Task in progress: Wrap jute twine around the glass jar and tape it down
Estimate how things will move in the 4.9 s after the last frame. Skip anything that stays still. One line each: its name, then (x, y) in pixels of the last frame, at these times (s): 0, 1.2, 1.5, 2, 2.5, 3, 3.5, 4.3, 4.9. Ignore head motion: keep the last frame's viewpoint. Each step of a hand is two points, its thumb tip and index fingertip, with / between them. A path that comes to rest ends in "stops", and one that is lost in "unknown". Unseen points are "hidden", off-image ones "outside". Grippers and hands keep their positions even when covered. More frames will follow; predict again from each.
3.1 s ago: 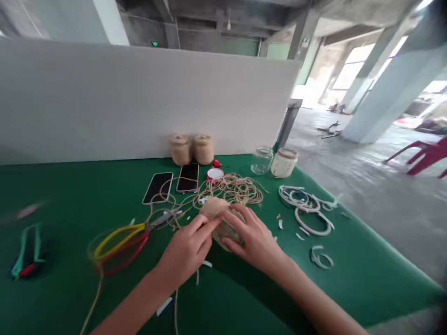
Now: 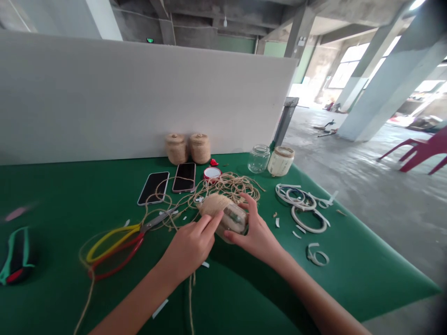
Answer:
left hand: (212, 230)/(224, 212) (210, 234)/(223, 215) (210, 234)/(224, 215) (211, 237)/(224, 217) stops
right hand: (228, 233)/(240, 196) (223, 236)/(237, 201) (230, 237)/(228, 208) (229, 232)/(239, 201) (230, 232)/(230, 205) (230, 231)/(231, 205) (229, 236)/(235, 201) (234, 223)/(234, 207) (229, 232)/(236, 207)

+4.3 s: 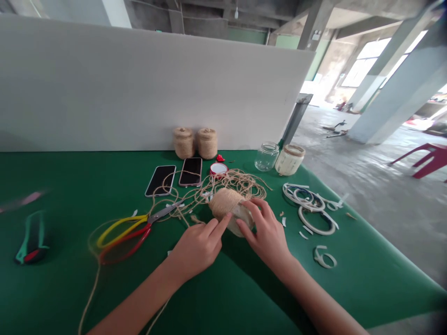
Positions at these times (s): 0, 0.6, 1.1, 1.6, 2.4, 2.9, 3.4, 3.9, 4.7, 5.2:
right hand: (241, 219)/(242, 203) (236, 228)/(243, 203) (235, 227)/(249, 196) (234, 233)/(244, 199) (237, 226)/(249, 196) (241, 218)/(248, 199) (231, 243)/(235, 208) (240, 227)/(249, 198) (239, 225)/(249, 197) (234, 232)/(242, 199)

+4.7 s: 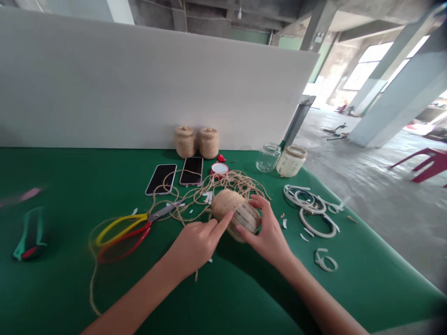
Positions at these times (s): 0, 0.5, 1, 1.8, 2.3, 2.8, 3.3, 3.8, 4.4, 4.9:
right hand: (241, 226)/(251, 198) (235, 233)/(244, 200) (234, 235)/(243, 200) (236, 233)/(244, 201) (240, 229)/(251, 199) (235, 229)/(259, 194) (237, 230)/(251, 199) (243, 219)/(252, 200) (241, 226)/(254, 197) (244, 217)/(250, 202)

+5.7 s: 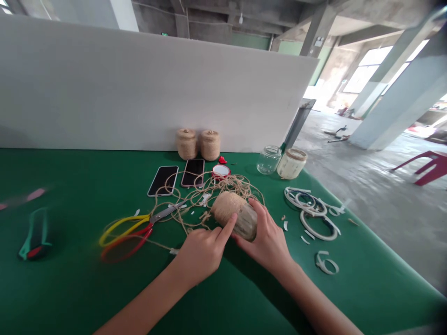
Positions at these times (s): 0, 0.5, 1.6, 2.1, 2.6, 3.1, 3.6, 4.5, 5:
glass jar partly wrapped in twine: (235, 215) (238, 214) (236, 218) (236, 220) (233, 223) (236, 221) (236, 221) (236, 223) (234, 229)
loose jute twine: (233, 186) (233, 185) (228, 188) (228, 188) (226, 188) (236, 177) (241, 170) (240, 176) (237, 178)
left hand: (216, 239)/(235, 217) (213, 239)/(235, 218) (216, 238)/(235, 217) (221, 238)/(236, 219) (222, 243)/(232, 227) (218, 239)/(227, 223) stops
right hand: (238, 232)/(249, 199) (240, 227)/(256, 195) (240, 227)/(256, 196) (258, 207)/(248, 198) (240, 212)/(231, 205) unknown

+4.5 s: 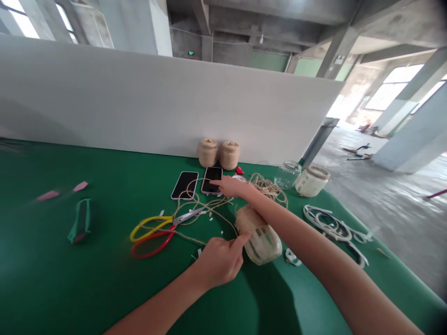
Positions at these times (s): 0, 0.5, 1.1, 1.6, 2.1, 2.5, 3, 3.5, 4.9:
glass jar partly wrapped in twine: (258, 235) (256, 242) (258, 234) (258, 233) (251, 229) (249, 227) (251, 227) (249, 231) (254, 225)
right hand: (217, 192)/(216, 186) (191, 194)/(191, 189) (211, 172)/(200, 166) (257, 274)/(271, 224) (261, 253)/(266, 223) (258, 248)/(263, 217) (259, 249)/(265, 218) (263, 245)/(267, 219) (254, 251)/(273, 213)

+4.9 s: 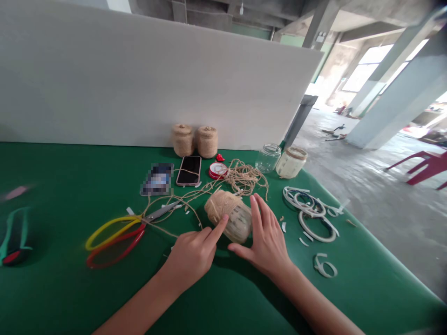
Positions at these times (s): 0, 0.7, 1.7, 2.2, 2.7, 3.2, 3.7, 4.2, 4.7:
left hand: (212, 238)/(229, 217) (212, 217)/(219, 210) (222, 207)/(225, 205) (223, 204)/(220, 207) (223, 202)/(221, 206) (214, 215)/(217, 214) (216, 220)/(216, 220) (194, 192)/(189, 199) (218, 190)/(214, 199)
right hand: (230, 242)/(248, 200) (235, 238)/(230, 214) stops

